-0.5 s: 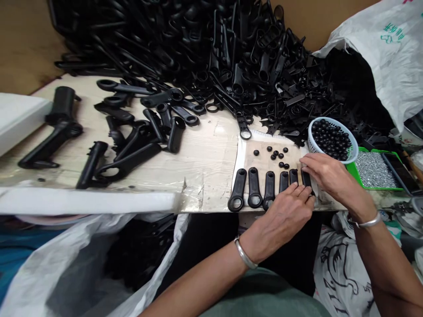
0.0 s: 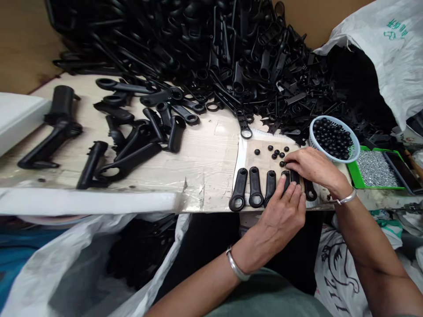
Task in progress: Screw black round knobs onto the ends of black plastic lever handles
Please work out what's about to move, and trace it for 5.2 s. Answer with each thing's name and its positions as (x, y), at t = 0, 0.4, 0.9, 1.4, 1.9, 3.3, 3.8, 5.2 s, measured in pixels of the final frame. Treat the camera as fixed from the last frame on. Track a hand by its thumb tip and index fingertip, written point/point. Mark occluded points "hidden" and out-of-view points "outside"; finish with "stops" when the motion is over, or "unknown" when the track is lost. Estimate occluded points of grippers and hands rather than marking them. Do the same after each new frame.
black round knob: (287, 165) (303, 165) (299, 168) (296, 169) (298, 169) (300, 173) stops
left hand: (299, 204)/(305, 191) (300, 204)/(305, 192) (299, 204)/(305, 192) (298, 204)/(304, 193) (298, 204)/(304, 191) (300, 211)/(307, 201) (302, 216)/(308, 206) (286, 210)/(294, 200)
right hand: (289, 163)/(286, 163) (304, 168)/(303, 165) (300, 171)/(295, 166) (299, 170)/(294, 172) (298, 170)/(299, 172) (302, 175)/(300, 176) (302, 178)/(303, 180) (313, 199)/(312, 189)

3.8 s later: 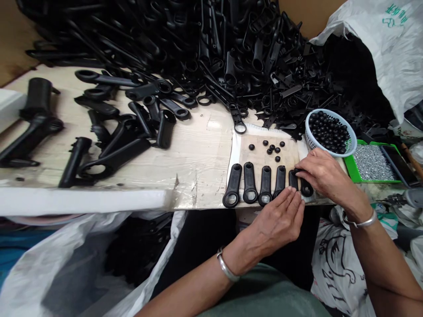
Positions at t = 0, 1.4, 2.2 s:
left hand: (298, 211)/(304, 201) (281, 205)/(289, 195) (280, 205)/(290, 196)
right hand: (298, 174)/(299, 175) (309, 194)/(309, 184) (311, 205)/(311, 195)

